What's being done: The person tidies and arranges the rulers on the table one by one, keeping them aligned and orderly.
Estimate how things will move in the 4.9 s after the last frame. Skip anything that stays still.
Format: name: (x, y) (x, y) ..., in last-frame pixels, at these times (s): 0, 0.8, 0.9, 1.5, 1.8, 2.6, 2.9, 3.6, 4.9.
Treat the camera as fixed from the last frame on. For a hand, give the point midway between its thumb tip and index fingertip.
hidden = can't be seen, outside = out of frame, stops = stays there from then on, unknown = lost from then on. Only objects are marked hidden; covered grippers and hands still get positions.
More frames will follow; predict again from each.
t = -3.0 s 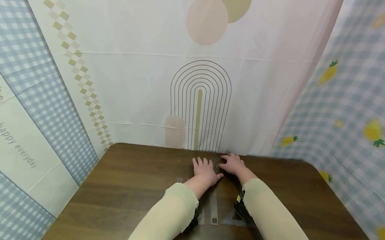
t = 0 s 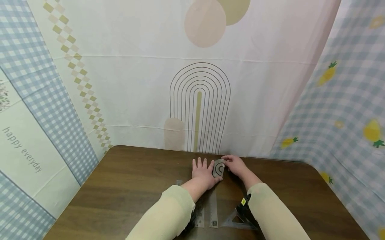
metal protractor: (218, 169) (220, 169) (220, 169) (224, 171) (226, 173) (237, 185) (244, 193) (262, 208) (268, 215)
right hand: (224, 160) (227, 161) (228, 161) (232, 162) (235, 165) (247, 177) (254, 185) (271, 200) (274, 210)

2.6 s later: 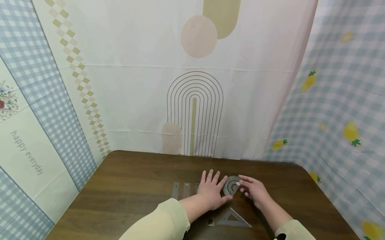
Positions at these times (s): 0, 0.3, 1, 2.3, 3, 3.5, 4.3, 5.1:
metal protractor: (232, 185) (238, 193) (255, 207) (261, 213) (262, 213) (264, 216) stops
left hand: (231, 186) (238, 193) (256, 207) (261, 213) (261, 213) (262, 215) (261, 217) unknown
right hand: (241, 178) (247, 185) (264, 199) (267, 208) (266, 210) (268, 215) (272, 218) (273, 219)

